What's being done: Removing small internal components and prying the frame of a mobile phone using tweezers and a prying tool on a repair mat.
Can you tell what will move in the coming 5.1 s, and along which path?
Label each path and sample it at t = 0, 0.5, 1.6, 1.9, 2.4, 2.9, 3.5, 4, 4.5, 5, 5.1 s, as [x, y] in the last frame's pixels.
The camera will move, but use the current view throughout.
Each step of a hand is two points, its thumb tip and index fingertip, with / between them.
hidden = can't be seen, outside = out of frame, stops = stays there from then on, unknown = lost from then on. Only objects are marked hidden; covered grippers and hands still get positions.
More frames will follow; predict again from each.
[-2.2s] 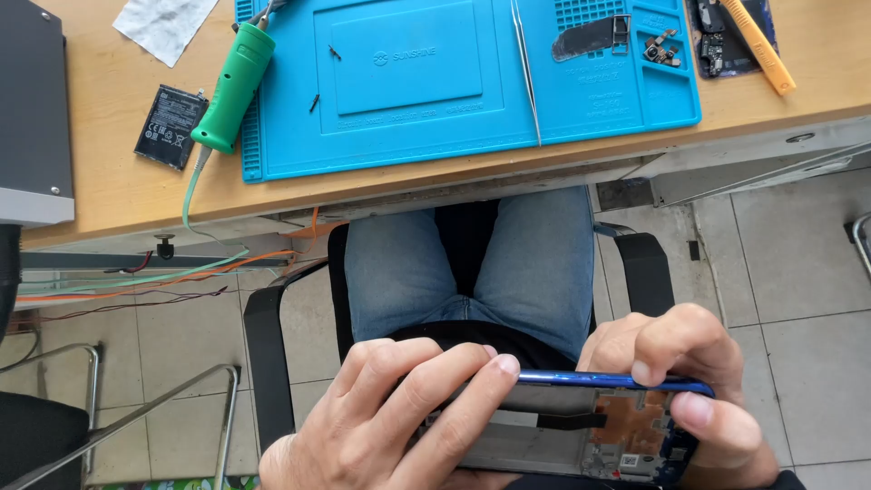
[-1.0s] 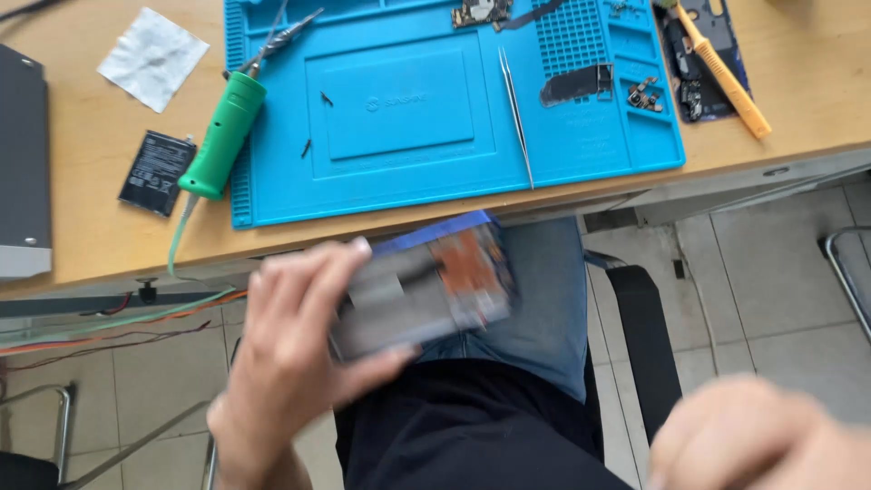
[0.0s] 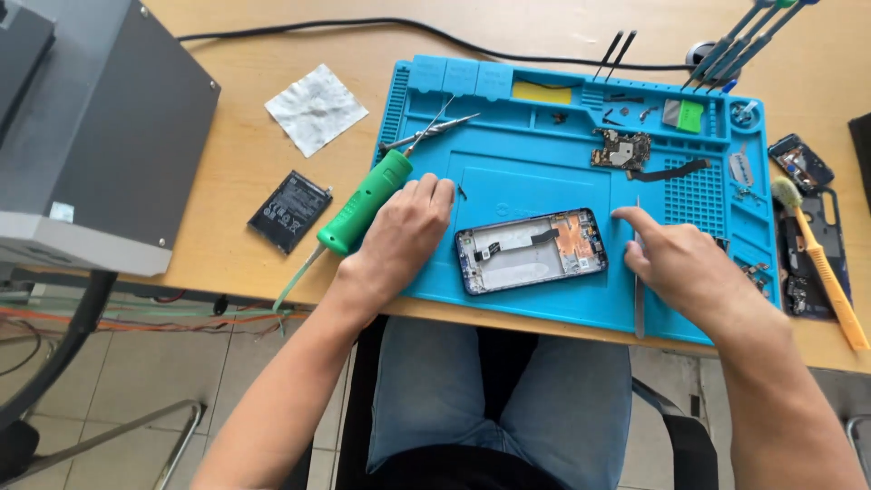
blue phone frame with screen: [531, 252] [531, 252] [531, 252] [531, 252] [531, 252] [538, 243] [532, 207] [527, 212] stops
metal tweezers: [638, 272] outside [813, 438] [818, 430] [839, 340] [654, 190] [627, 230] [622, 228] [624, 226] [624, 235] [624, 236]
small dark side button: [461, 192] [497, 185] hidden hidden hidden hidden hidden hidden hidden hidden hidden
left hand: [437, 195]/[441, 206] [494, 173]/[486, 188] [692, 156]/[699, 146] [551, 106]/[553, 110] [543, 109]/[544, 109] [529, 258]/[544, 183] [542, 176]/[559, 158] [543, 180]/[560, 156] [553, 189]/[560, 156] [547, 184]/[561, 157] [548, 183]/[560, 159]
right hand: [637, 251]/[616, 214] outside [813, 404]/[793, 375] [839, 426]/[822, 378] [820, 333]/[833, 301] [602, 184]/[601, 174] [594, 230]/[584, 217] [583, 231]/[570, 215] [582, 232]/[573, 219] [584, 254]/[567, 235] [587, 241]/[572, 221]

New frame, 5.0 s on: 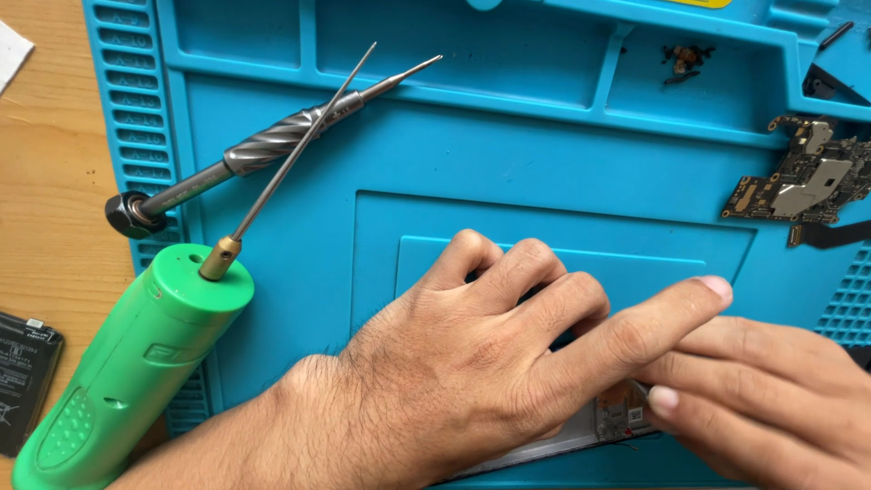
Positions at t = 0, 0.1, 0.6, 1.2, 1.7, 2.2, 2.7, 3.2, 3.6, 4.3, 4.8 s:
metal tweezers: [775, 435] [774, 440] [775, 418] [776, 393] [785, 485] [779, 444] [774, 409] [777, 405] [775, 431] [640, 345] [649, 347]
left hand: [641, 345]/[706, 280] [646, 344]/[701, 280] [661, 389]/[702, 284] [644, 344]/[701, 284] [662, 377]/[706, 286] [654, 378]/[702, 286] [640, 343]/[706, 285] [554, 304]/[566, 340] [582, 295]/[564, 343] [589, 300]/[571, 342] [603, 294]/[575, 340]
right hand: [673, 453]/[644, 398] [683, 415]/[663, 373] [654, 416]/[633, 379] [676, 379]/[665, 352] [655, 421]/[652, 380] [636, 404]/[616, 375] [677, 379]/[668, 351] [718, 393]/[705, 366] [693, 404]/[694, 376] [670, 447]/[669, 399] [704, 410]/[675, 350]

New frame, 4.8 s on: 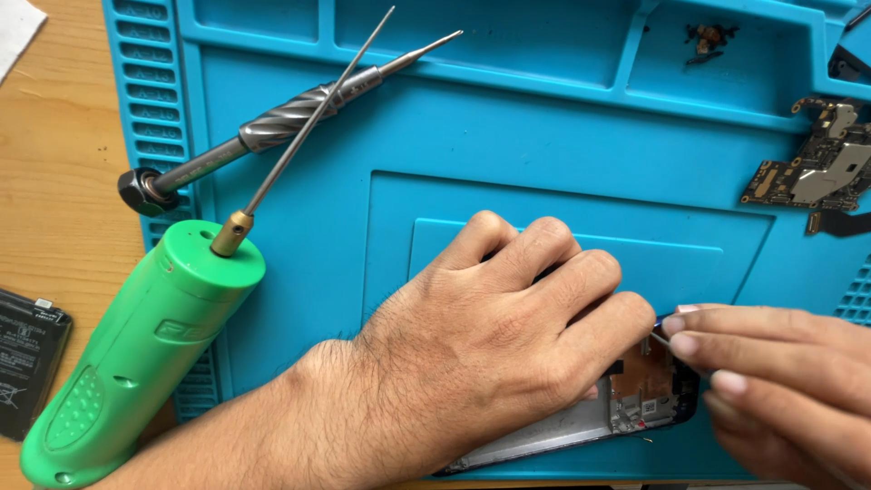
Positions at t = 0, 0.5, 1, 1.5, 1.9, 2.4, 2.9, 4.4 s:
blue phone frame with screen: [578, 411] [578, 414] [578, 416] [583, 420] [582, 421] [585, 422] [581, 422] [556, 416]
metal tweezers: [659, 339] [794, 371] [793, 392] [818, 453] [801, 393] [804, 396] [822, 484] outside
green rotary glue remover: [146, 350] [146, 350] [146, 350] [146, 350] [146, 350] [146, 350] [146, 350] [144, 317]
left hand: [618, 280]/[589, 326] [608, 274]/[591, 328] [593, 284]/[591, 331] [597, 301]/[590, 326] [595, 292]/[594, 327] [584, 313]/[599, 325] [599, 306]/[597, 324] [577, 376]/[675, 313]
right hand: [714, 402]/[686, 342] [724, 354]/[710, 341] [733, 374]/[723, 357] [702, 402]/[686, 360] [723, 370]/[710, 349] [744, 371]/[731, 357] [693, 420]/[689, 376] [682, 423]/[681, 388]

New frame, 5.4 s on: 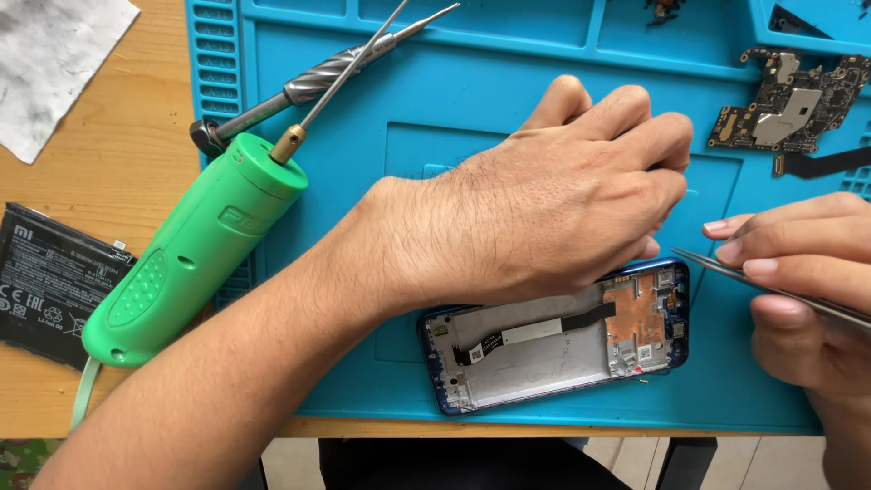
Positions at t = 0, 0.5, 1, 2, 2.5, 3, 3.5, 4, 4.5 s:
blue phone frame with screen: [553, 338] [553, 338] [553, 338] [685, 290] [644, 288] [647, 287] [621, 286] stops
metal tweezers: [789, 293] [792, 289] [850, 315] outside outside [856, 395] [792, 395] [783, 387] [780, 388]
green rotary glue remover: [196, 250] [196, 250] [196, 250] [223, 259] [200, 256] stops
left hand: [657, 248]/[621, 214] [657, 222]/[620, 220] [662, 178]/[632, 213] [693, 327]/[734, 295] [661, 341]/[705, 306] [664, 336]/[703, 306] [679, 345]/[711, 304] stops
right hand: [779, 300]/[757, 268] [783, 298]/[755, 266] outside/[818, 265] [857, 327]/outside outside unknown

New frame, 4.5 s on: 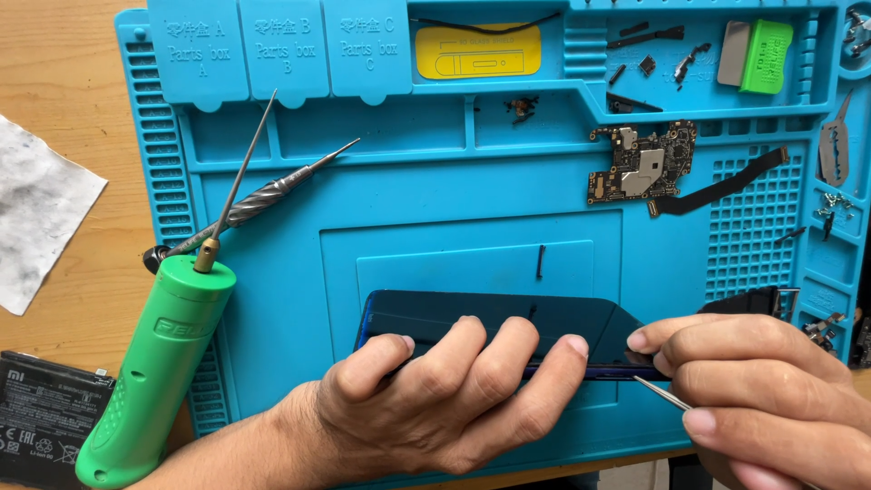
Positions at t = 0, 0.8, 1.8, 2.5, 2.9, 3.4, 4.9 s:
blue phone frame with screen: [520, 333] [519, 334] [522, 333] [492, 377] [491, 365] [480, 344] [474, 350]
metal tweezers: [678, 400] [652, 404] [682, 402] [706, 396] [660, 359] [641, 358] [648, 387]
green rotary glue remover: [158, 370] [158, 370] [158, 370] [158, 370] [158, 370] [154, 349] [153, 345]
left hand: [559, 387]/[569, 345] [559, 385]/[571, 345] [560, 365]/[573, 326] [511, 411]/[476, 328] [513, 391]/[482, 315] [478, 334]/[468, 331] [474, 325]/[467, 332]
right hand: [740, 463]/[683, 426] [697, 467]/[661, 426] [743, 473]/[705, 428] [629, 366]/[603, 326] [601, 351]/[568, 324] [587, 359]/[554, 328] [575, 383]/[540, 342]

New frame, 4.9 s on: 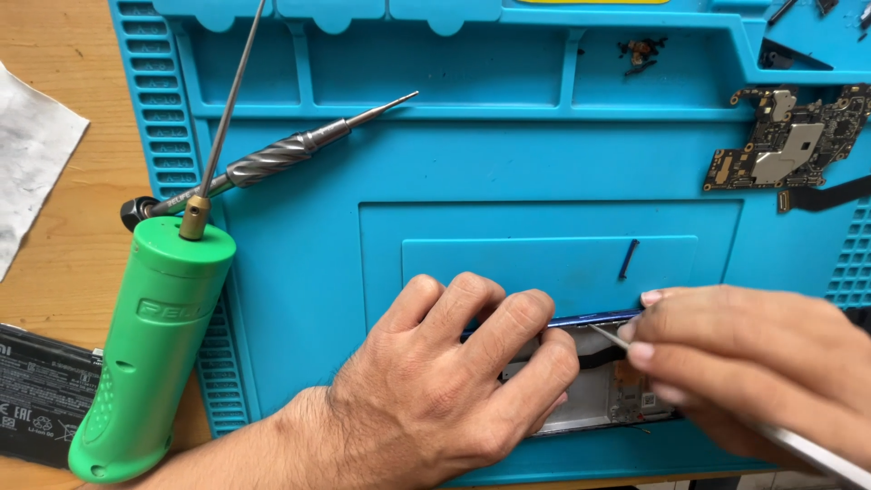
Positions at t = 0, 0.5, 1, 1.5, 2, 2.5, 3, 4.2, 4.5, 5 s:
blue phone frame with screen: [565, 378] [560, 373] [565, 375] [569, 374] [572, 401] [566, 393] [549, 405] [540, 462] outside outside
metal tweezers: [776, 434] [758, 387] [601, 345] [756, 436] [711, 489] [735, 481] [727, 483] [750, 228] outside outside
green rotary glue remover: [154, 347] [154, 347] [154, 347] [154, 347] [152, 357] [151, 313] [126, 299] stops
silver precision screwdriver: [272, 157] [272, 157] [272, 157] [272, 157] [272, 157] [261, 125] [263, 146] [263, 146] [263, 146] hidden
left hand: [560, 342]/[543, 344] [548, 333]/[544, 343] [557, 340]/[547, 341] [572, 355]/[549, 338] [587, 308]/[580, 325] [583, 348]/[611, 308] [603, 348]/[589, 327] [485, 478]/[472, 463] outside outside
right hand: [664, 409]/[623, 356] [664, 379]/[621, 338] [644, 426]/[608, 379] [667, 411]/[625, 352] [653, 418]/[625, 382] [664, 408]/[642, 377] [649, 410]/[631, 386] [746, 270]/[807, 261] [659, 454]/[683, 348] outside/[215, 437]

